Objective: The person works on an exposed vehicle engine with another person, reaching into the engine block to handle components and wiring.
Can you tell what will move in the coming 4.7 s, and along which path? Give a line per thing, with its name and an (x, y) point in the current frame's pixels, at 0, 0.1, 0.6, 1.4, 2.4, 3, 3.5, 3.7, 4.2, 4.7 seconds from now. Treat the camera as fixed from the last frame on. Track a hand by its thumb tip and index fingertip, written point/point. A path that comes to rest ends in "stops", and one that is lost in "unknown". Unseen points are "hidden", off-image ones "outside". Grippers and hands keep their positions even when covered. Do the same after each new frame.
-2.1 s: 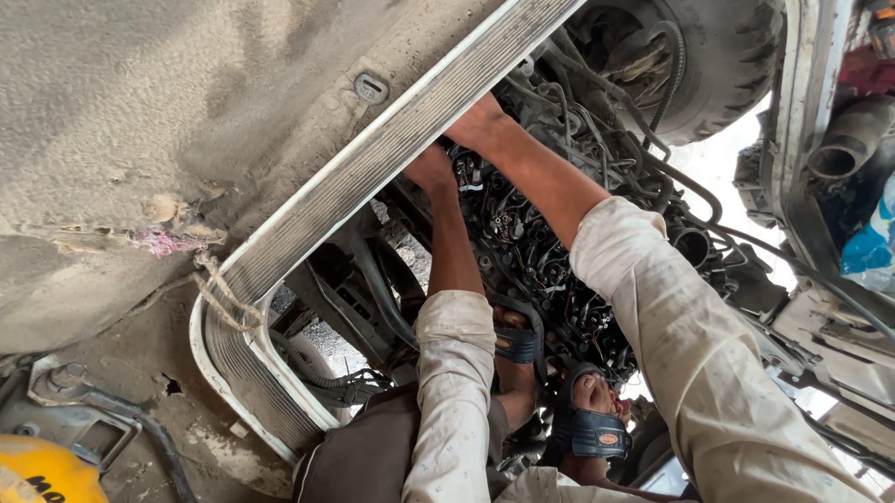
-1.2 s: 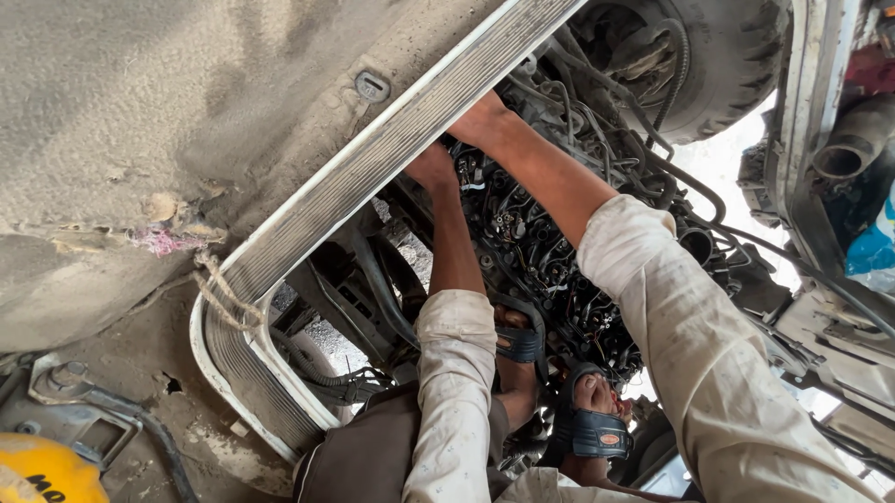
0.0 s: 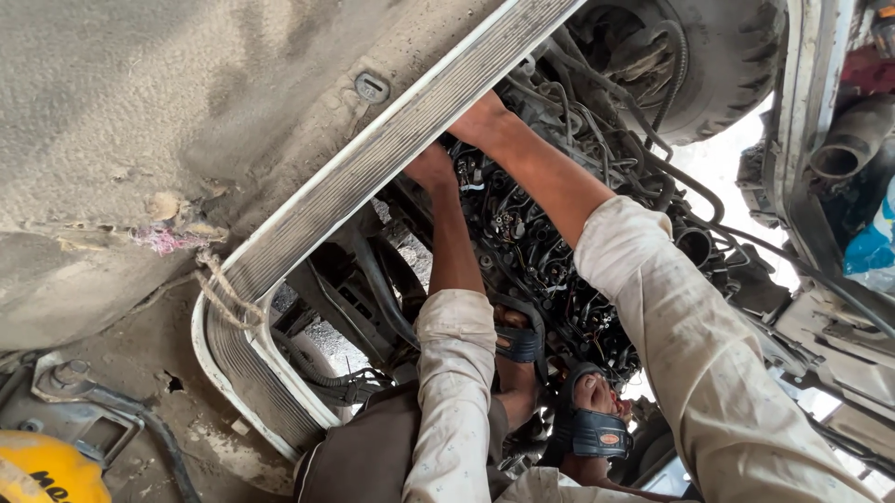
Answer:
right hand: (430, 100)/(432, 87) (431, 102)/(434, 89) (430, 100)/(431, 88) (426, 100)/(431, 89) (424, 105)/(427, 92) (406, 105)/(420, 99) (399, 98)/(403, 85) (403, 104)/(409, 89) (398, 102)/(401, 80) (404, 102)/(409, 87)

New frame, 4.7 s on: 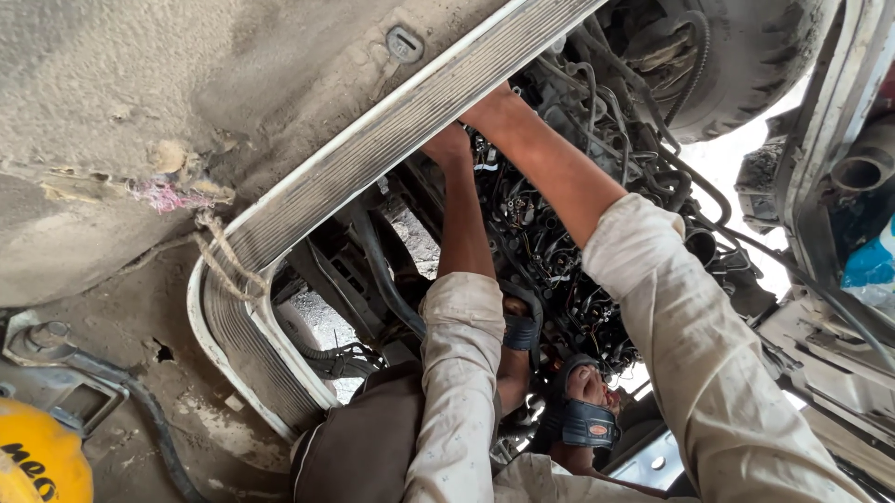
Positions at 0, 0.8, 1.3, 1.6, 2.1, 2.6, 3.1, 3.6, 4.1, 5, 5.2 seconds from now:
small dark metal socket: hidden hidden hidden hidden hidden hidden (478, 165) (460, 147) (473, 154) (472, 144) (488, 144)
left hand: (429, 99)/(420, 99) (430, 100)/(418, 97) (431, 98)/(417, 96) (431, 97)/(415, 95) (424, 94)/(406, 89) (435, 116)/(416, 98) (493, 160)/(478, 163) (471, 142)/(471, 138) (488, 145)/(486, 148) (487, 143)/(475, 137) (495, 144)/(495, 128)
right hand: (422, 75)/(427, 59) (420, 77)/(427, 54) (420, 78)/(420, 47) (427, 73)/(421, 36) (596, 181)/(604, 154) (597, 212)/(601, 198) (565, 215)/(567, 204) (556, 223)/(564, 215) (551, 225)/(563, 219) stops

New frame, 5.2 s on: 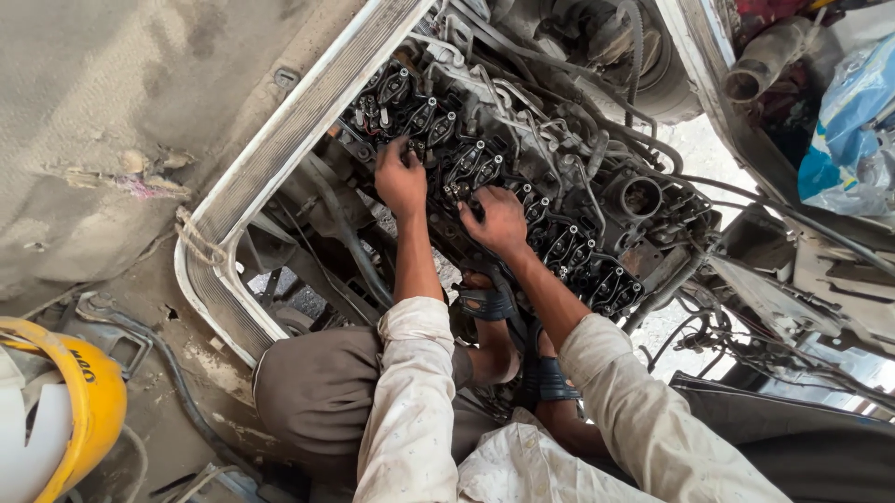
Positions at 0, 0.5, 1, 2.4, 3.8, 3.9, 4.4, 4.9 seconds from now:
left hand: (410, 152)/(406, 140) (411, 142)/(404, 140) (411, 145)/(403, 132) (410, 139)/(409, 136) (412, 139)/(409, 137) (410, 138)/(410, 135) (410, 136)/(409, 130) (420, 136)/(419, 133)
right hand: (462, 205)/(477, 200) (461, 206)/(477, 202) (461, 207)/(477, 204) (462, 204)/(478, 201) (421, 152)/(426, 153) (421, 152)/(427, 153) (422, 153)/(427, 154) (424, 158)/(428, 156)

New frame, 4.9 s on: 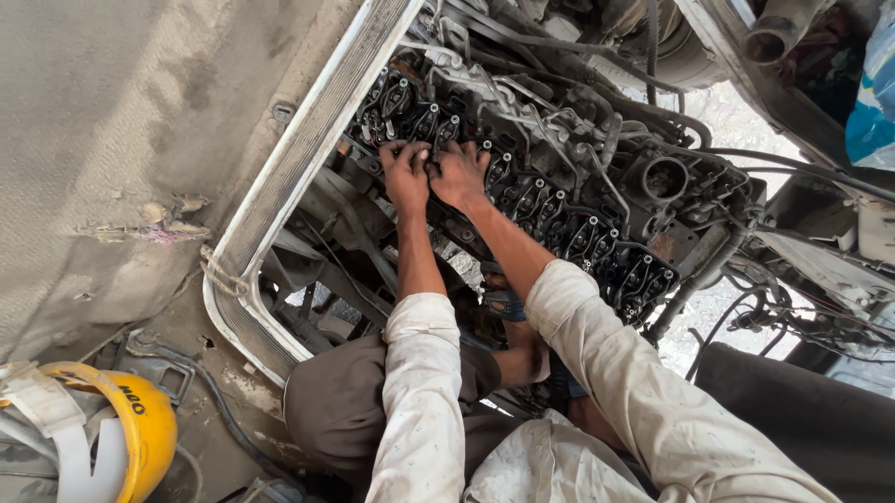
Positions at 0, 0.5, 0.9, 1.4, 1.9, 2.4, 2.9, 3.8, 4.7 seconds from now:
right hand: (430, 170)/(435, 166) (430, 168)/(433, 167) (429, 170)/(432, 167) (428, 174)/(431, 167) (429, 173)/(429, 165) (430, 177)/(429, 164) (432, 178)/(430, 165) (432, 181)/(429, 167) (547, 79)/(543, 58)

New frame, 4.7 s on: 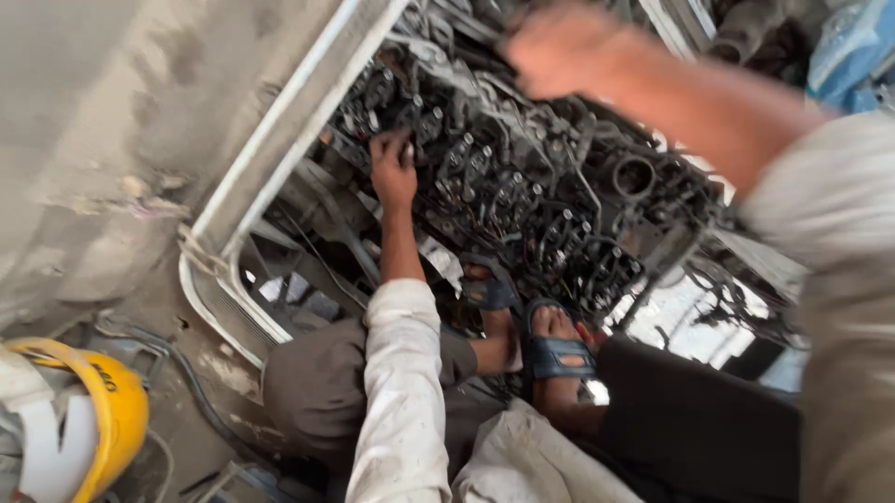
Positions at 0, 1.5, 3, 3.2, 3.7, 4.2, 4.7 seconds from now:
small dark metal socket: (404, 149) (403, 151) (397, 158) (399, 161) (384, 160) stops
left hand: (409, 143)/(406, 134) (410, 147)/(408, 142) (407, 152)/(398, 148) stops
right hand: (536, 85)/(533, 66) (568, 184)/(570, 148) (567, 183)/(568, 153) stops

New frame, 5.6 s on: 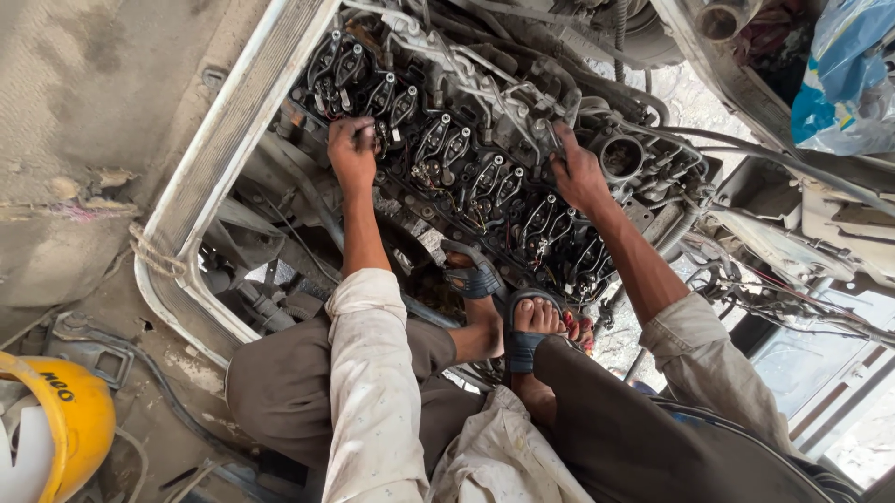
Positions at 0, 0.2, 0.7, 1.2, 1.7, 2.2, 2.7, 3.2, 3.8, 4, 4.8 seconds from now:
small dark metal socket: (358, 137) (358, 132) (365, 135) (414, 182) (419, 181) (425, 180) (413, 172) (416, 174) (425, 173) (430, 171) (423, 171)
left hand: (371, 127)/(369, 121) (373, 124)/(368, 122) (377, 129)/(369, 115) (429, 175)/(415, 169) (434, 173)/(423, 173) (437, 174)/(432, 167) (417, 165)/(423, 161) (434, 168)/(427, 159) (436, 168)/(427, 157) (434, 167)/(432, 154) (434, 171)/(423, 151)

